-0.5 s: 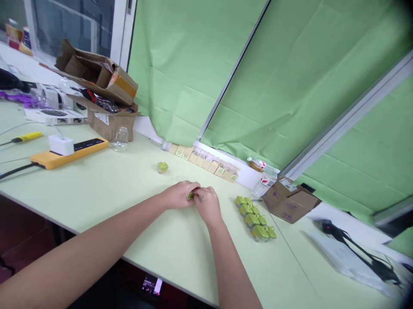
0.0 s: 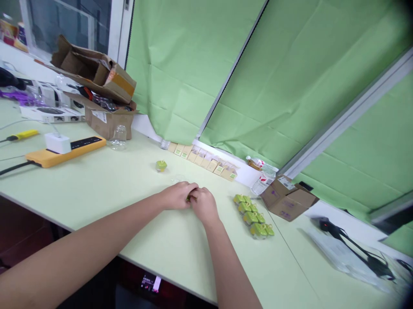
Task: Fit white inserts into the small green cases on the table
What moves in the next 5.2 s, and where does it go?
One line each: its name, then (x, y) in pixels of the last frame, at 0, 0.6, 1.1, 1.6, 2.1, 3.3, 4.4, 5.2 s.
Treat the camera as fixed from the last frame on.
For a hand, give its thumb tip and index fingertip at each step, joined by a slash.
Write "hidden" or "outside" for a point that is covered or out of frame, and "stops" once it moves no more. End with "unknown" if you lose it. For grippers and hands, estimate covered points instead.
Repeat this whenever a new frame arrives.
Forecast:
green case lid: (189, 198) (190, 197) (190, 196) (192, 187) (195, 177) (198, 178) (209, 182) (201, 185)
left hand: (189, 202)/(198, 195) (188, 201)/(197, 196) (189, 201)/(196, 197) (195, 194)/(201, 184) (199, 179)/(195, 176) (198, 178)/(198, 181) (182, 185)/(182, 175) (203, 192)/(207, 180)
right hand: (194, 197)/(187, 199) (197, 197)/(190, 198) (198, 197)/(192, 197) (197, 184)/(198, 187) (196, 185)/(194, 186) (197, 183)/(196, 188) (211, 186)/(211, 186) (203, 187)/(201, 183)

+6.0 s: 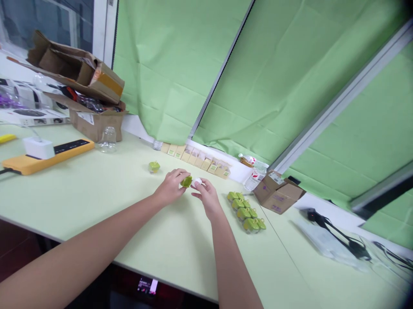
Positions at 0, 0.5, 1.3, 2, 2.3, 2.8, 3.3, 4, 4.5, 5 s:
white insert: (197, 183) (193, 182) (189, 182) (184, 186) (184, 185) (184, 185) (184, 186) (184, 182) (185, 184) (187, 186)
left hand: (184, 185)/(192, 176) (186, 186)/(193, 177) (186, 186)/(188, 179) (182, 188)/(186, 184) (184, 189)/(186, 184) (184, 190)/(185, 185) (185, 190)/(186, 187) (191, 188)/(190, 181) (193, 192)/(193, 180) (196, 196)/(197, 179)
right hand: (196, 182)/(197, 180) (194, 183)/(191, 178) (189, 184)/(188, 179) (183, 188)/(183, 182) (184, 187)/(185, 182) (184, 187)/(183, 182) (184, 188)/(182, 184) (193, 182)/(189, 185) (193, 182)/(186, 184) (191, 184)/(188, 182)

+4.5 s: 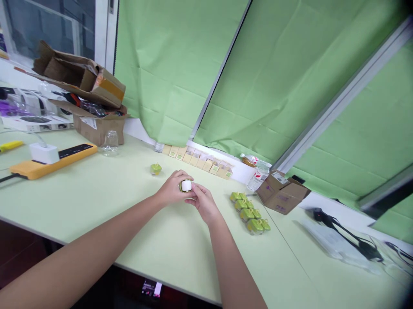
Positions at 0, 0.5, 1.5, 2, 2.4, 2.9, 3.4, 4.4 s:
green case lid: (185, 186) (189, 188) (198, 182) stops
white insert: (187, 185) (189, 187) (195, 184) stops
left hand: (195, 193)/(195, 181) (197, 197)/(199, 180) (194, 183)/(196, 179) (194, 183)/(196, 180) (195, 184)/(196, 180) (194, 183)/(196, 180) (194, 184)/(195, 180) (193, 187)/(194, 180)
right hand: (194, 183)/(188, 186) (192, 186)/(189, 184) (200, 181)/(198, 183) stops

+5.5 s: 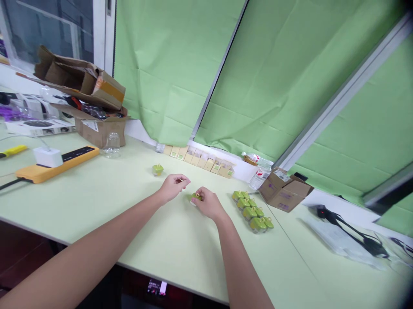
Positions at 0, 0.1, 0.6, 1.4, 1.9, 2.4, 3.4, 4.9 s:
green case lid: (196, 197) (196, 197) (196, 196) (202, 192) (207, 188) (199, 185) (195, 190) (149, 167)
white insert: (193, 203) (192, 203) (193, 201) (199, 194) (205, 188) (198, 190) (195, 194) hidden
clear case base: hidden hidden hidden (181, 184) (189, 190) (191, 192) (194, 196) (149, 172)
left hand: (190, 181)/(190, 184) (191, 182)/(190, 185) (191, 183)/(190, 186) (182, 189)/(184, 177) (194, 196)/(196, 181) (196, 200)/(196, 191) (197, 202)/(198, 185) (154, 169)/(148, 168)
right hand: (193, 199)/(197, 198) (193, 200)/(196, 199) (194, 198)/(197, 197) (202, 188)/(203, 190) (210, 182)/(206, 184) (198, 187)/(203, 183) (195, 193)/(196, 188) (211, 188)/(211, 187)

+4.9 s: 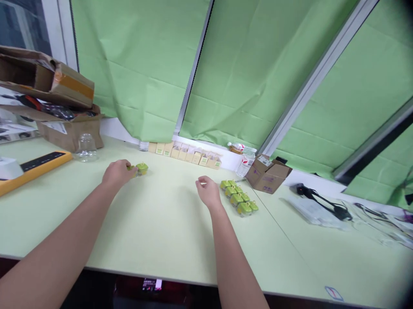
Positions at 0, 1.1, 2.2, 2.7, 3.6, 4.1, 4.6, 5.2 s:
green case lid: (243, 207) (205, 199) (184, 182) (180, 183) (179, 187) (177, 192) (176, 187) (175, 179)
white insert: hidden hidden (182, 189) (179, 189) (182, 193) (182, 194) (182, 194) (193, 180)
clear case base: (243, 213) (203, 205) (182, 189) (178, 189) (172, 188) hidden hidden hidden
left hand: (137, 169)/(131, 168) (186, 202)/(189, 185) (175, 187)/(182, 177) (174, 189)/(183, 182) (177, 195)/(185, 181) (176, 197)/(189, 187) (173, 193)/(185, 182) (178, 186)/(179, 173)
right hand: (197, 181)/(197, 180) (210, 192)/(211, 196) (182, 185)/(183, 179) (176, 185)/(178, 185) (182, 188)/(179, 188) (181, 189)/(179, 192) (183, 188)/(179, 193) (189, 184)/(191, 176)

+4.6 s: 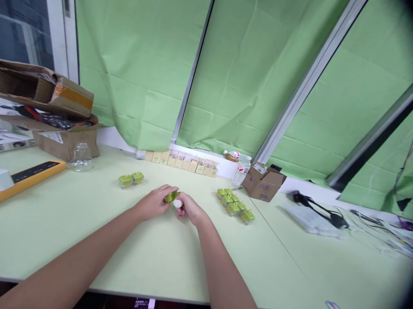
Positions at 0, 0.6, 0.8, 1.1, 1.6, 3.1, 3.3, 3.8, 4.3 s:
green case lid: (171, 197) (170, 188) (170, 187) (170, 188) (171, 190) (180, 188) (179, 189) (177, 192) (174, 196)
white insert: (177, 203) (189, 189) (185, 191) (186, 190) (182, 198) (180, 203) stops
left hand: (167, 202)/(180, 191) (173, 195)/(175, 182) (173, 194)/(174, 181) (173, 194)/(175, 182) (167, 196)/(174, 185) (174, 190)/(178, 187) (173, 191)/(178, 188) (172, 196)/(179, 195) (176, 204)/(182, 189)
right hand: (178, 197)/(174, 202) (184, 192)/(186, 184) (184, 195)/(184, 187) (184, 194)/(185, 185) (183, 201)/(180, 192) (178, 190)/(178, 188) (177, 190)/(177, 189) (177, 194)/(177, 194) (174, 198)/(173, 195)

